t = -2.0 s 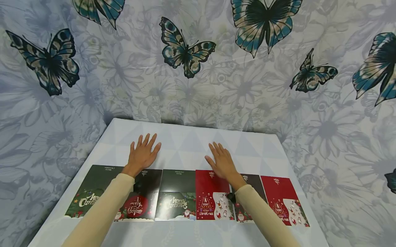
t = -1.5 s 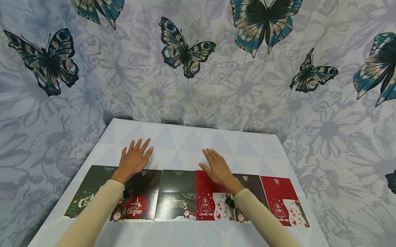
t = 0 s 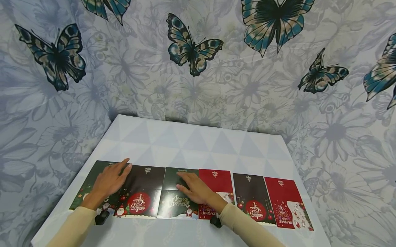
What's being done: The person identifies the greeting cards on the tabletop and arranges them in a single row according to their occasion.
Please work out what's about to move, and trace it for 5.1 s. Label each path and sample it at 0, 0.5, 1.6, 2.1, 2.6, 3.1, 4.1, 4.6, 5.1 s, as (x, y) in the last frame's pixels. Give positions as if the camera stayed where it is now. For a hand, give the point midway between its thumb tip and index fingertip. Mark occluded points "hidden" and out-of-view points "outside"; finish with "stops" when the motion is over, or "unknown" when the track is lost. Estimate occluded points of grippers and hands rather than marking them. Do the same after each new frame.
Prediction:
dark brown Christmas card with red circle: (142, 191) (142, 191) (142, 191) (142, 191) (142, 190) (142, 188) (145, 167) (146, 158) (145, 155)
left hand: (127, 164) (127, 172) (124, 188) (125, 189) (124, 189) (125, 187) (128, 167) (128, 159) (127, 157)
right hand: (176, 181) (170, 184) (160, 189) (159, 191) (159, 191) (159, 189) (162, 172) (163, 164) (160, 160)

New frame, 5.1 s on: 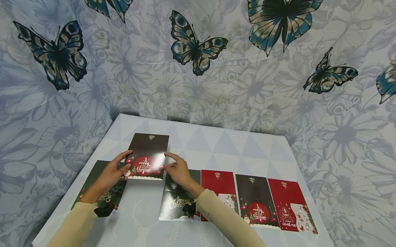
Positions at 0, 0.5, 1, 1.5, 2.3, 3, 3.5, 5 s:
dark brown Christmas card with red circle: (147, 156) (146, 154) (140, 148) (136, 143) (138, 139) (134, 137) (131, 135) (131, 136)
left hand: (129, 158) (127, 154) (122, 149) (120, 142) (123, 139) (112, 139) (108, 141) (105, 145)
right hand: (163, 161) (163, 161) (164, 162) (167, 164) (171, 166) (172, 167) stops

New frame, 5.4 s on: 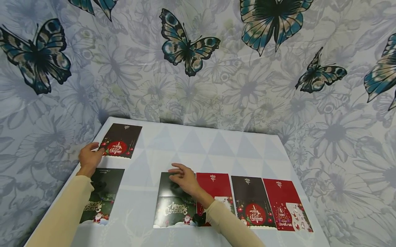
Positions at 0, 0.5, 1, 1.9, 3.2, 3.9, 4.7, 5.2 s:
left hand: (96, 147) (115, 143) (148, 141) (196, 167) (235, 194) (242, 200) stops
right hand: (170, 172) (179, 172) (191, 172) (226, 178) (264, 196) (270, 197) stops

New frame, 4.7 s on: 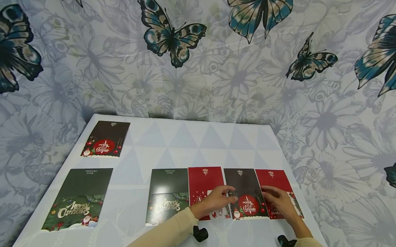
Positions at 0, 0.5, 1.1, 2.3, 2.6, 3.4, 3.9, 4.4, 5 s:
dark brown Christmas card with red circle: (244, 193) (244, 193) (245, 192) (246, 194) (247, 194) (246, 193) (243, 189) (239, 184) (232, 180)
left hand: (237, 197) (236, 196) (234, 193) (234, 194) (236, 195) (234, 192) (231, 189) (227, 185) (219, 178)
right hand: (263, 191) (263, 190) (262, 190) (262, 190) (262, 191) (261, 191) (258, 188) (255, 184) (249, 180)

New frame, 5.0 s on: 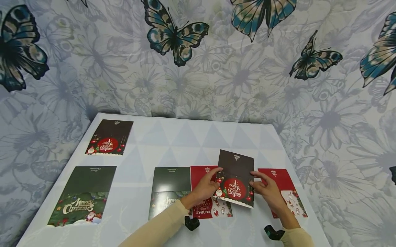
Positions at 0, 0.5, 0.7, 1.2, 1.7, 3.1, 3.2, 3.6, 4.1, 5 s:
dark brown Christmas card with red circle: (235, 178) (225, 171) (221, 169) (211, 163) (196, 153) (151, 139) (150, 139) (147, 138) stops
left hand: (222, 177) (211, 171) (207, 168) (196, 164) (181, 154) (136, 141) (135, 141) (131, 140) (131, 139) (128, 142)
right hand: (251, 179) (241, 172) (238, 170) (234, 168) (235, 170) (236, 173) (236, 173) (239, 174) stops

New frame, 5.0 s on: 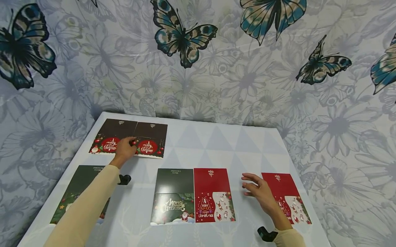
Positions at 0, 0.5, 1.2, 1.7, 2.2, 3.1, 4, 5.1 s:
left hand: (131, 142) (131, 143) (130, 143) (127, 144) (132, 143) (172, 161) (196, 189) (202, 191)
right hand: (244, 180) (244, 181) (243, 181) (242, 181) (241, 182) (241, 186) (237, 189) (236, 192)

